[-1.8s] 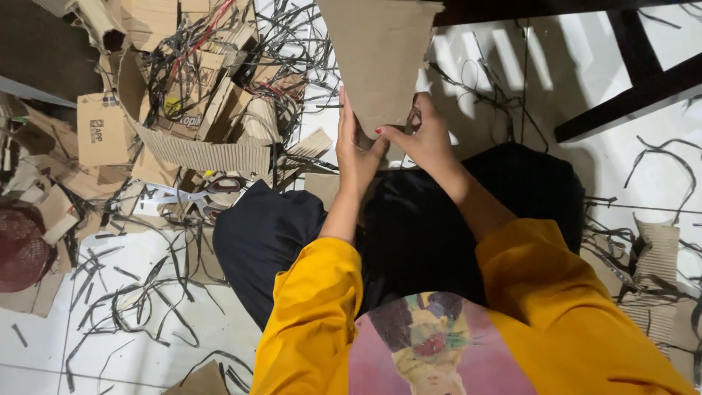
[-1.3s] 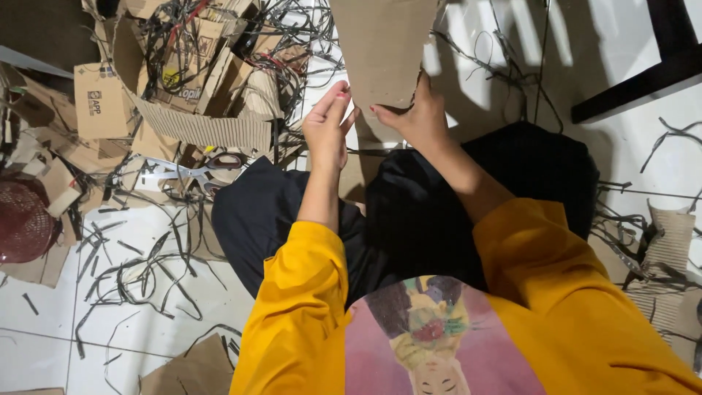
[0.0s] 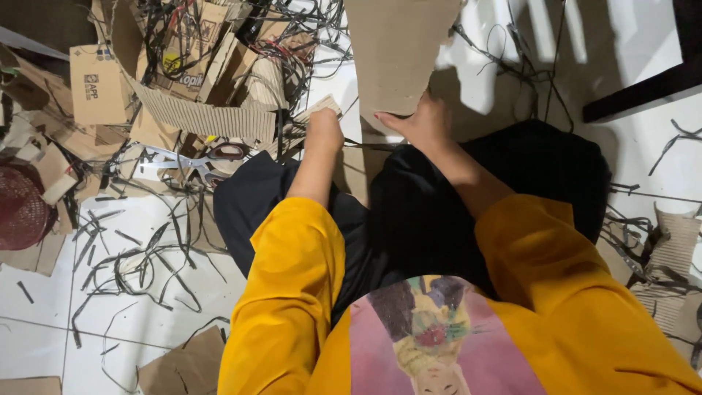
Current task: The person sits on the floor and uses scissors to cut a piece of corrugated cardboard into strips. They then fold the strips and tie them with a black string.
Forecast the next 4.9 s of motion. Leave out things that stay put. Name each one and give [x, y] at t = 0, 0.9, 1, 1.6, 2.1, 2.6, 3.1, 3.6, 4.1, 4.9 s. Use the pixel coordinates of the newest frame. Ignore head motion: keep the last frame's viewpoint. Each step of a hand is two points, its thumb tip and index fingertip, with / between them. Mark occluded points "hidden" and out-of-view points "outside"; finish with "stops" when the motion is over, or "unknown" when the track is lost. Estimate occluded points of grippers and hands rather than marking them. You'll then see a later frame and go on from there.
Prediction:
tapered brown cardboard piece: [397, 44] [400, 44] [412, 42] [414, 33] [415, 32] [406, 32] [396, 31] [426, 35] [400, 39] [398, 45]
black string: [360, 145] [371, 113] [375, 106] [408, 107] [418, 101] [410, 110] [418, 105] [404, 105] [389, 107] [387, 108]
left hand: [331, 126]/[332, 123] [383, 152]/[382, 150] [402, 138]/[400, 139] [409, 122]/[405, 129] [413, 111]/[402, 111] [413, 110]/[425, 107] [409, 105]/[412, 101] [397, 106]/[395, 104] [396, 115]/[392, 112] [385, 115]/[382, 116]
right hand: [387, 112]/[414, 83] [389, 110]/[407, 104] [396, 115]/[410, 104] [427, 125]/[441, 109] [430, 122]/[430, 124] [414, 125]/[411, 124] [424, 113]/[417, 109] [412, 109]/[407, 107] [403, 110]/[398, 108] [402, 110]/[397, 104]

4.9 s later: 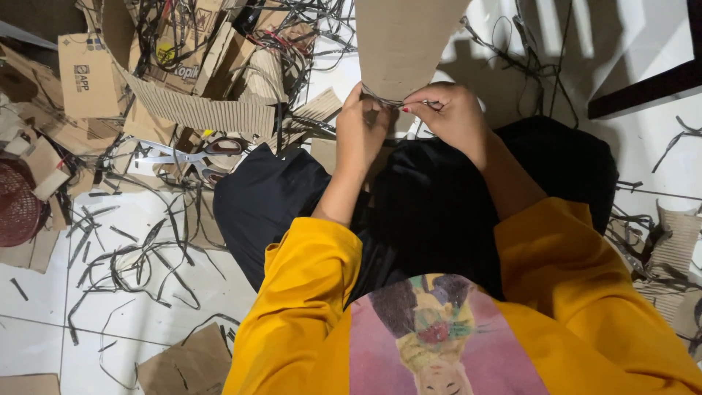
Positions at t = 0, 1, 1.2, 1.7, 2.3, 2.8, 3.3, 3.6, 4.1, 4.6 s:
tapered brown cardboard piece: [403, 37] [416, 31] [418, 30] [417, 28] [415, 34] [418, 30] [413, 22] [403, 24] [401, 11] [399, 15]
black string: [389, 102] [401, 97] [402, 96] [403, 98] [402, 101] [399, 101] [395, 97] [394, 102] [409, 97] [406, 95]
left hand: [388, 110]/[384, 111] [361, 101]/[367, 103] [367, 98]/[369, 101] [367, 91]/[368, 96] [366, 106]/[361, 101] [386, 117]/[384, 119] [403, 120]/[398, 121] [361, 121]/[375, 107] [408, 108]/[409, 108] [411, 110]/[406, 111]
right hand: [405, 105]/[401, 99] [444, 84]/[444, 93] [444, 90]/[442, 90] [429, 108]/[431, 120] [426, 104]/[424, 109] [418, 96]/[426, 107] [412, 94]/[417, 97] [410, 92]/[416, 100] [413, 93]/[417, 99] [415, 98]/[416, 101]

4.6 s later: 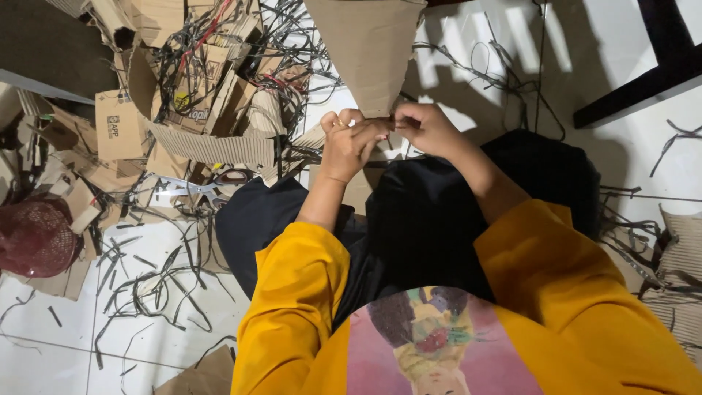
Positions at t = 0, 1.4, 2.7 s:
left hand: [387, 133]/[385, 134] [386, 126]/[387, 127] [388, 129]/[360, 128]

